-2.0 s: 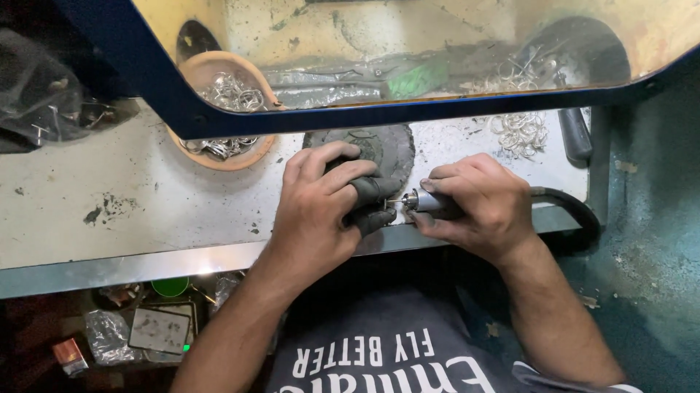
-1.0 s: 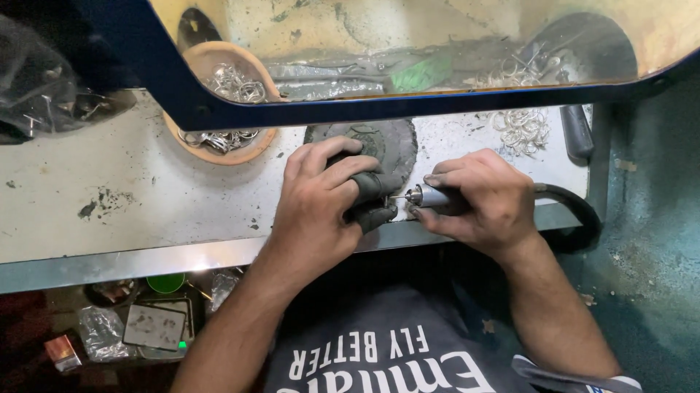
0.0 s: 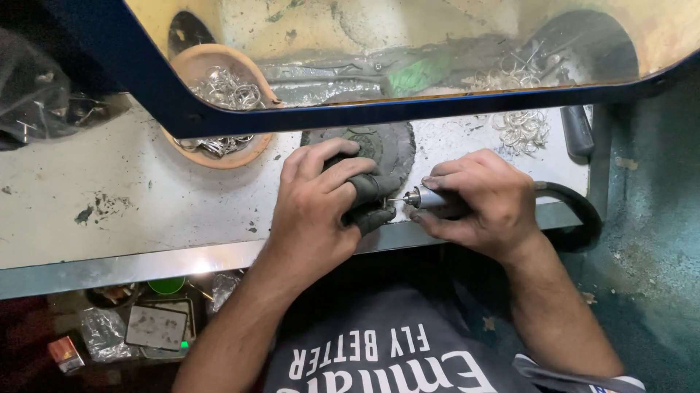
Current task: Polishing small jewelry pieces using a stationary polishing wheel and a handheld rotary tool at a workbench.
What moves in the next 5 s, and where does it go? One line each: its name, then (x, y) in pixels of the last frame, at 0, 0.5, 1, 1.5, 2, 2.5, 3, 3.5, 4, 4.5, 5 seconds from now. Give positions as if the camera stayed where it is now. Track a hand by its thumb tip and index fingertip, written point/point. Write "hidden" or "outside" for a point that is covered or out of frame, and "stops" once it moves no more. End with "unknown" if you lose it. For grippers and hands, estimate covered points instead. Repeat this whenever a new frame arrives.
handheld rotary tool: (435, 198) (436, 199) (437, 198) (435, 197) (436, 199) (434, 196) (436, 198) (438, 195) (438, 198) (437, 197) (481, 190)
left hand: (366, 214)/(355, 205) (363, 215)/(353, 208) (362, 213)/(347, 210) (389, 209)/(352, 207) (383, 212)/(370, 195) (362, 216)/(349, 209) (374, 211)/(350, 209) (379, 210)/(363, 197) (375, 212)/(363, 199) (379, 212)/(364, 196) (385, 212)/(362, 195)
right hand: (413, 208)/(429, 183) (410, 209)/(430, 183) (412, 211)/(430, 182) (413, 208)/(430, 182) (414, 210)/(429, 182) (410, 208)/(430, 182) (414, 211)/(431, 181) (416, 204)/(430, 182) (414, 205)/(429, 184) (415, 207)/(430, 185) (444, 199)/(474, 178)

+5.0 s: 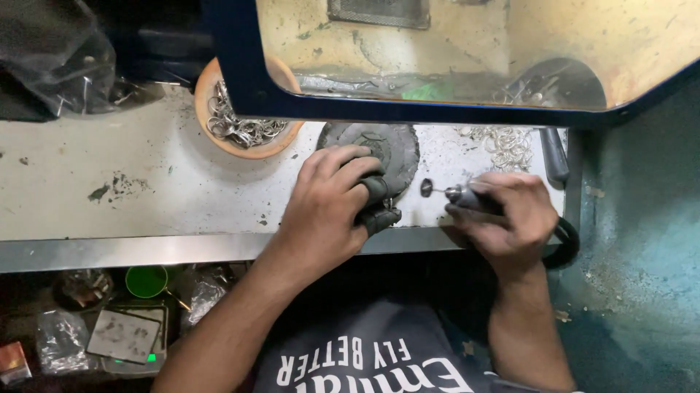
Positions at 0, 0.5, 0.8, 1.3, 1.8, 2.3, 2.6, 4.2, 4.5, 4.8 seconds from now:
handheld rotary tool: (476, 200) (482, 193) (481, 192) (477, 194) (478, 192) (481, 194) (476, 195) (500, 198) (499, 195) (498, 192)
small silver ring: (390, 204) (393, 204) (392, 206) (377, 146) hidden hidden hidden hidden hidden hidden
left hand: (390, 214)/(370, 196) (383, 224)/(375, 194) (403, 232)/(376, 183) (355, 170)/(383, 159) (358, 149)/(392, 146) (357, 248)/(330, 190) (273, 168)/(233, 141) unknown
right hand: (444, 206)/(470, 189) (458, 196)/(487, 182) (461, 195)/(486, 180) (454, 196)/(479, 180) (453, 191)/(479, 176) (461, 195)/(483, 178) (459, 198)/(481, 178) (471, 188)/(495, 184) unknown

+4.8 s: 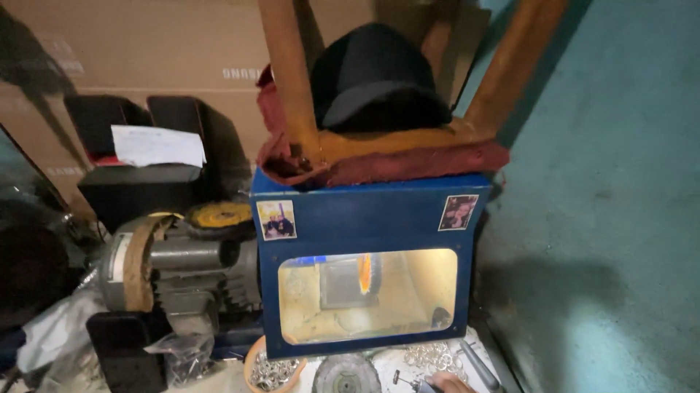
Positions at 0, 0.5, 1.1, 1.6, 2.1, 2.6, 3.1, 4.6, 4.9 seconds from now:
handheld rotary tool: outside outside (477, 377) (444, 366) (433, 346) (478, 388) (478, 367) (389, 376) (393, 380)

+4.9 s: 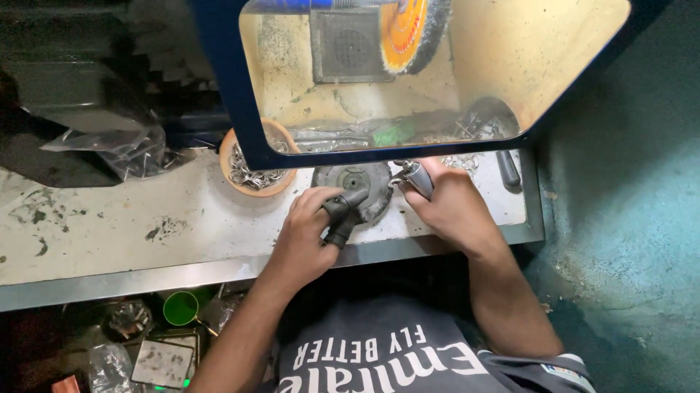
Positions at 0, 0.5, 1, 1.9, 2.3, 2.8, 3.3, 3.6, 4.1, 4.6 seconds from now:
handheld rotary tool: (419, 179) (395, 189) (398, 191) (435, 170) (436, 171) (430, 193) (423, 213) (414, 212) stops
small silver ring: (395, 183) (368, 205) (370, 206) (374, 210) stops
left hand: (348, 223)/(349, 212) (359, 232)/(348, 214) (357, 227)/(355, 208) (373, 222)/(366, 207) (383, 222)/(368, 206) (377, 222)/(367, 211) (379, 222)/(366, 211) (380, 223)/(367, 209) (375, 224)/(361, 215) (382, 222)/(366, 210)
right hand: (405, 193)/(411, 171) (369, 208)/(369, 173) (376, 206)/(380, 170) (423, 168)/(441, 157) (424, 170)/(443, 156) (415, 197)/(430, 181) (404, 224)/(419, 205) (396, 214)/(404, 203) stops

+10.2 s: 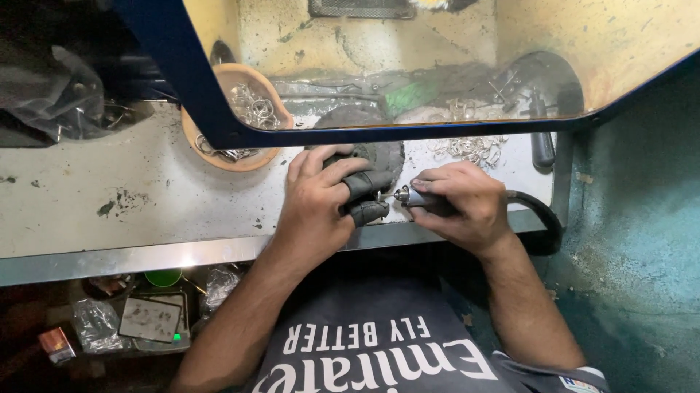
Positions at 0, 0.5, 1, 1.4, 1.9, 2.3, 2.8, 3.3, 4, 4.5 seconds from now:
handheld rotary tool: (423, 198) (425, 198) (422, 196) (420, 196) (422, 197) (422, 198) (480, 188) (425, 199) (423, 201) (477, 194)
right hand: (407, 203)/(415, 188) (407, 204)/(416, 189) (404, 200)/(412, 184) (401, 203)/(409, 185) (401, 204)/(408, 187) (402, 205)/(411, 188) (469, 189)/(493, 186) (400, 204)/(417, 184) (400, 205)/(410, 185) (442, 197)/(482, 183)

